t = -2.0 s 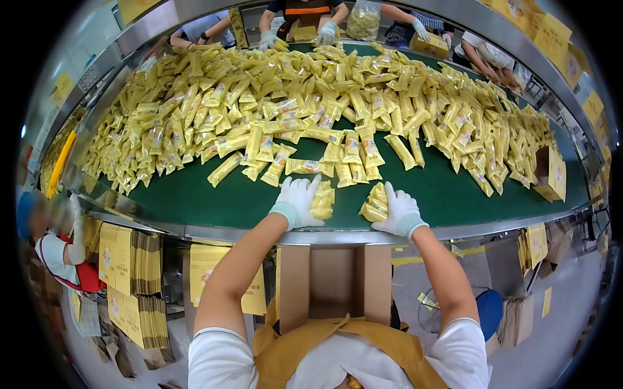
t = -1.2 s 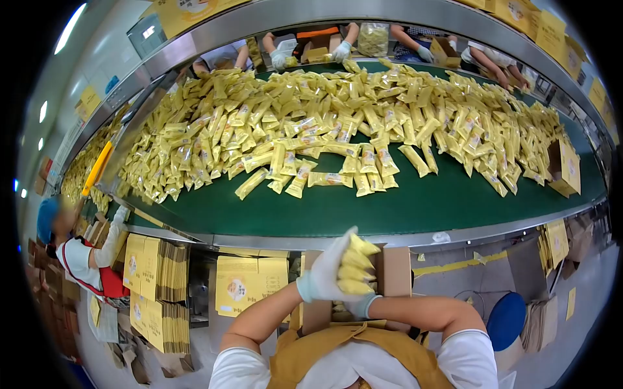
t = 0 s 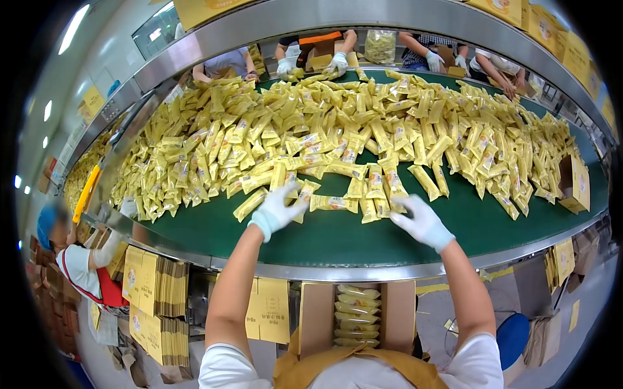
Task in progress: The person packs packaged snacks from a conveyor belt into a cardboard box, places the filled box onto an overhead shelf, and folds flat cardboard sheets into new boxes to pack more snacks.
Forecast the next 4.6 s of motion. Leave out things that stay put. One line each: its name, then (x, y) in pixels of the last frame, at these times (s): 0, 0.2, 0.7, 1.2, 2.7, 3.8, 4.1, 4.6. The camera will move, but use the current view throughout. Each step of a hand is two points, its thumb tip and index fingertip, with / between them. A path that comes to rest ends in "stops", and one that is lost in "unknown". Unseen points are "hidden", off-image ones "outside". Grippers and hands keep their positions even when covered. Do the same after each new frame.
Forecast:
bunch of yellow snack packets: (389, 190) (380, 188) (390, 200) (430, 219) (433, 213) (396, 236) (421, 236) (439, 232)
bunch of yellow snack packets: (288, 187) (294, 191) (312, 208) (280, 231) (271, 227) (322, 240) (323, 251) (295, 243)
left hand: (308, 204)/(298, 185) (312, 187)/(294, 172) (313, 222)/(314, 211) (285, 226)/(276, 213) (268, 234)/(263, 225) (335, 257)/(318, 230) (328, 275)/(308, 243) (310, 261)/(281, 222)
right hand: (392, 219)/(393, 202) (364, 193)/(378, 172) (387, 220)/(389, 198) (437, 240)/(426, 226) (444, 221)/(446, 206) (393, 260)/(410, 232) (419, 261)/(433, 229) (436, 251)/(455, 216)

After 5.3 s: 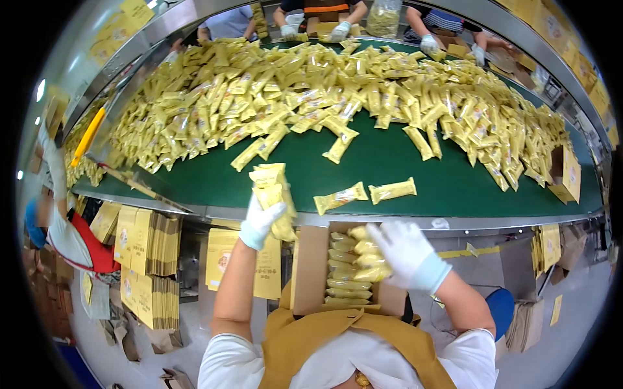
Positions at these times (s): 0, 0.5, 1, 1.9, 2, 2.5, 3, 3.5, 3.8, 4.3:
bunch of yellow snack packets: (370, 255) (337, 297) (337, 301) (349, 286) stops
bunch of yellow snack packets: (274, 197) (352, 246) (364, 255) (353, 248) stops
bunch of yellow snack packets: hidden hidden hidden (387, 192) (389, 189) (407, 136) (408, 174) (397, 190) (409, 172) (404, 173)
bunch of yellow snack packets: hidden hidden hidden (351, 192) (351, 193) (359, 139) (314, 160) (314, 169) (309, 167) (318, 163)
left hand: (282, 207)/(275, 175) (350, 282)/(356, 223) (361, 263)/(368, 230) (347, 206)/(346, 182) (344, 206)/(343, 186) (360, 152)/(355, 136) (317, 172)/(308, 157) (309, 188)/(313, 171) (301, 180)/(303, 157) (311, 171)/(312, 154)
right hand: (385, 274)/(374, 225) (348, 293)/(333, 272) (348, 312)/(344, 282) (398, 203)/(393, 181) (397, 199)/(395, 183) (404, 149)/(411, 138) (413, 188)/(416, 173) (396, 206)/(401, 195) (416, 182)/(421, 174) (412, 186)/(417, 177)

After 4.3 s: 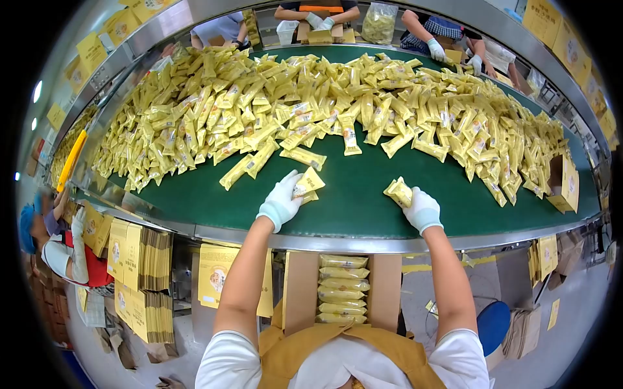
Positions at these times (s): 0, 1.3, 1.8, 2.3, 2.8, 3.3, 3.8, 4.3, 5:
yellow cardboard box: (343, 292) (343, 292) (343, 292) (343, 292) (343, 290) (355, 265) (354, 125) outside hidden
bunch of yellow snack packets: (399, 193) (397, 214) (330, 317) (337, 326) (347, 326) (341, 292) (293, 133) hidden hidden
bunch of yellow snack packets: (308, 185) (306, 209) (314, 239) (351, 292) (343, 282) (373, 253) (381, 109) hidden hidden
heap of yellow snack packets: hidden hidden hidden hidden hidden hidden hidden (348, 90) (351, 112)
left hand: (300, 194)/(301, 175) (305, 223)/(295, 196) (306, 251)/(302, 213) (347, 307)/(357, 281) (357, 322)/(361, 286) (316, 305)/(306, 276) (315, 197)/(284, 145) outside (322, 98)/(306, 88)
right hand: (407, 207)/(413, 197) (387, 239)/(411, 193) (339, 336)/(326, 300) (347, 334)/(353, 319) (354, 257)/(370, 253) (409, 253)/(412, 248) (480, 171)/(459, 143) outside (384, 103)/(394, 95)

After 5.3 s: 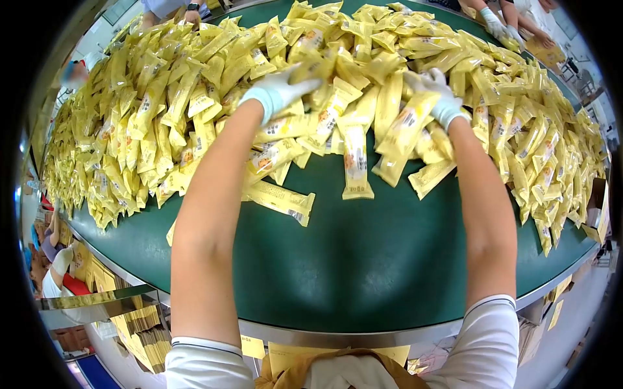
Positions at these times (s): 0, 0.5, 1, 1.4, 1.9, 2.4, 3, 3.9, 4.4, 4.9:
yellow cardboard box: (339, 352) (339, 352) (339, 352) (339, 352) (339, 352) (339, 355) outside outside outside outside
heap of yellow snack packets: (355, 109) (359, 163) (363, 220) (357, 205) stops
left hand: (325, 82)/(302, 64) (320, 160)/(304, 128) (266, 338)/(240, 283) (319, 381)/(307, 355) (337, 364)/(324, 341) (292, 351)/(269, 328) outside outside outside outside
right hand: (402, 80)/(415, 72) (387, 155)/(404, 140) (442, 302)/(455, 267) (369, 370)/(390, 355) (411, 386)/(442, 363) (388, 351)/(413, 329) outside/(471, 375) outside outside (436, 381)/(439, 354)

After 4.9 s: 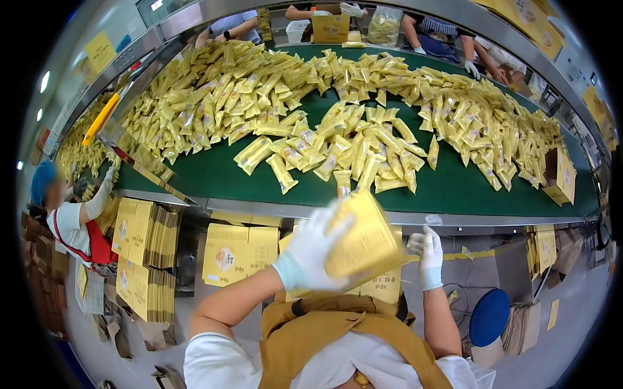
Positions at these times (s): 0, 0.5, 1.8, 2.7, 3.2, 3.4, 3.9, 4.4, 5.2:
yellow cardboard box: (352, 245) (370, 262) (348, 262) stops
bunch of yellow snack packets: hidden hidden hidden (398, 187) (394, 193) (392, 192) (382, 172) (383, 181) (389, 192)
bunch of yellow snack packets: hidden hidden hidden (330, 171) (366, 172) (335, 175) (296, 170) (312, 182) (313, 190)
left hand: (346, 275)/(352, 215) (326, 252)/(347, 252) (358, 206)/(354, 164) (328, 185)/(325, 162) (364, 185)/(362, 167) (332, 186)/(324, 170) (293, 183)/(287, 166) (307, 195)/(298, 180) (317, 212)/(312, 175)
right hand: (423, 235)/(420, 227) (409, 260)/(419, 233) (388, 174)/(400, 156) (399, 187)/(415, 165) (403, 206)/(400, 189) (399, 200)/(395, 185) (395, 183)/(391, 169) (389, 196)/(396, 182) (390, 209)/(401, 178)

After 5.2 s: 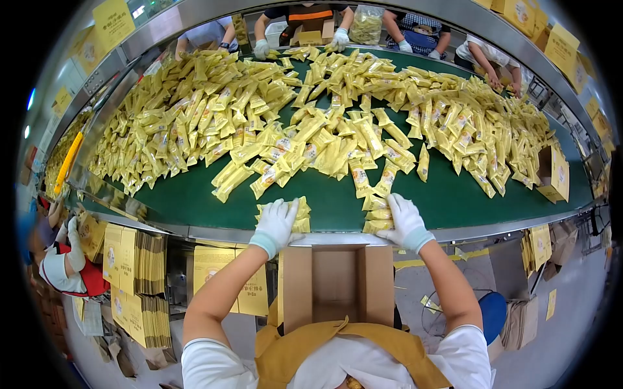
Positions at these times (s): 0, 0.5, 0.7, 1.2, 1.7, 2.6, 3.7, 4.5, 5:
bunch of yellow snack packets: (378, 214) (385, 189) (385, 192) (388, 189) (393, 204) (382, 210) (326, 312) (335, 299) (335, 299)
bunch of yellow snack packets: (296, 215) (283, 197) (275, 180) (287, 198) (289, 197) (283, 199) (346, 271) (338, 268) (338, 268)
left hand: (302, 238)/(293, 200) (294, 222)/(274, 182) (282, 201)/(261, 165) (287, 225)/(278, 188) (288, 222)/(279, 186) (291, 222)/(268, 178) (341, 274)/(351, 249) (307, 168)/(291, 138) (308, 165)/(296, 140)
right hand: (379, 231)/(390, 197) (393, 206)/(389, 174) (393, 210)/(390, 180) (401, 206)/(386, 177) (401, 227)/(399, 194) (378, 240)/(397, 186) (329, 326)/(327, 299) (336, 177)/(348, 143) (327, 177)/(339, 141)

